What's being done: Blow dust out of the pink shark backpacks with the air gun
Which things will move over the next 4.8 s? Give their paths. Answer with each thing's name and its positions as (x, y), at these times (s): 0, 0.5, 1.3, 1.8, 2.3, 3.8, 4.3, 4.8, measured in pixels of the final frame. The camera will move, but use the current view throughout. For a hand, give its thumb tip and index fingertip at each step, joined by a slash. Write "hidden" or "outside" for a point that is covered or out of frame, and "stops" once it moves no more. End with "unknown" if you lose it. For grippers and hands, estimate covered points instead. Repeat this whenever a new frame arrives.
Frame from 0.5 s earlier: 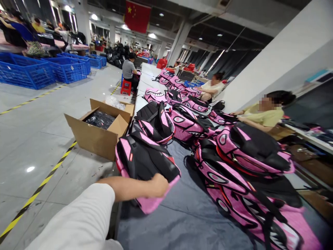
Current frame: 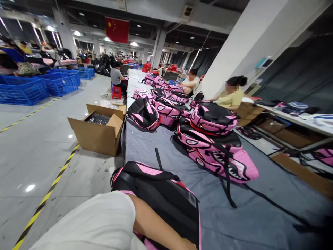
pink shark backpack: hidden hidden (178, 238) outside (178, 249) outside outside outside
pink shark backpack: hidden hidden hidden hidden (180, 129) hidden (150, 158) (159, 160)

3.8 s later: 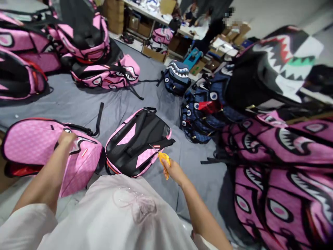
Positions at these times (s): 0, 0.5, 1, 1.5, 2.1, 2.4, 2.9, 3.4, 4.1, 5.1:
yellow air gun: (164, 160) (177, 153) (188, 175) (180, 177) (160, 192) (151, 173) (156, 174) (159, 186) (148, 210) (159, 204)
pink shark backpack: (138, 142) (138, 142) (142, 139) (146, 140) (145, 140) (146, 139) (148, 140) (149, 140) (151, 137) (154, 133)
pink shark backpack: hidden (74, 121) (105, 125) stops
right hand: (160, 159)/(161, 164) (174, 154)/(173, 159) (186, 174)/(186, 182) (183, 174)/(180, 180) (161, 196)/(164, 196) (150, 177)/(154, 174) (154, 179)/(158, 175) (157, 189)/(161, 185) (144, 214)/(148, 210) (158, 207)/(157, 204)

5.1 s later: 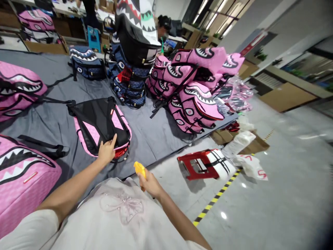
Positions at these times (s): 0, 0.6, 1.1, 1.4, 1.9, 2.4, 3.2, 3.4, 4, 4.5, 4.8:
yellow air gun: (140, 170) (147, 133) (149, 147) (154, 160) (137, 150) (119, 153) (134, 155) (139, 156) (140, 160) (129, 155) (128, 156)
pink shark backpack: (101, 127) (109, 125) (121, 135) (123, 134) (126, 134) (124, 133) (114, 136) (113, 138) (116, 137) stops
left hand: (112, 150)/(115, 135) (97, 140)/(88, 128) (120, 171)/(119, 157) (118, 144)/(123, 139) (129, 131)/(129, 131) (119, 122)/(118, 125) (109, 127)/(110, 131) (112, 129)/(112, 134) (114, 126)/(111, 131) stops
right hand: (140, 173)/(140, 171) (145, 134)/(147, 137) (147, 147)/(147, 148) (156, 159)/(151, 161) (136, 151)/(138, 152) (121, 159)/(124, 159) unknown

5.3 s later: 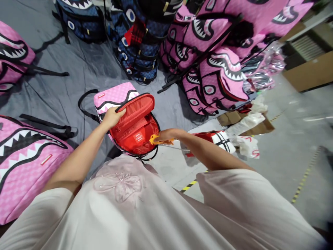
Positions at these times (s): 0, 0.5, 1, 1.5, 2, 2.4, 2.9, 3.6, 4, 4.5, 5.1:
yellow air gun: (157, 140) (162, 130) (144, 131) (141, 130) (140, 132) (140, 133) (141, 130) (145, 124) (141, 122) (145, 120) (146, 122)
pink shark backpack: (127, 119) (127, 118) (135, 117) (133, 113) (129, 114) (130, 117) (126, 118) (131, 118) (131, 120) (128, 118) (129, 117)
left hand: (125, 110)/(122, 114) (124, 110)/(120, 113) (126, 109)/(121, 113) (118, 101)/(113, 105) (115, 102)/(109, 100) (126, 115)/(117, 108) (131, 126)/(121, 112) (136, 127)/(125, 116) (152, 139)/(146, 134) (159, 154)/(159, 151) (159, 152)/(160, 158)
right hand: (154, 142)/(162, 144) (159, 127)/(162, 134) (142, 125)/(139, 131) (139, 125)/(138, 132) (136, 128)/(138, 135) (137, 130)/(140, 134) (136, 131)/(140, 134) (146, 128)/(148, 123) (134, 122)/(139, 119) (131, 119)/(137, 115) (146, 126)/(152, 121)

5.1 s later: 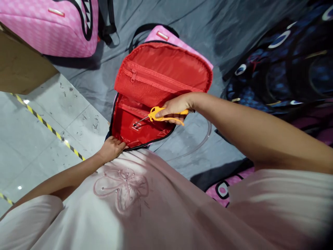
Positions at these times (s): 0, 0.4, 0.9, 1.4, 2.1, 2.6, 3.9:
yellow air gun: (159, 114) (157, 109) (161, 113) (155, 121) (166, 129) (130, 122) (144, 154)
pink shark backpack: (159, 90) (157, 90) (157, 91) (156, 93) (151, 102) (149, 96) (147, 87)
left hand: (127, 146)/(121, 148) (124, 147)/(119, 146) (122, 136)/(121, 136) (123, 139)/(121, 140) (139, 123)/(147, 103) (147, 100)/(159, 72) (148, 89)/(158, 68)
right hand: (153, 117)/(165, 123) (150, 107)/(159, 119) (153, 115)/(163, 121) (148, 126)/(160, 130) (163, 136)/(174, 142) (132, 130)/(136, 126) (136, 155)/(140, 161)

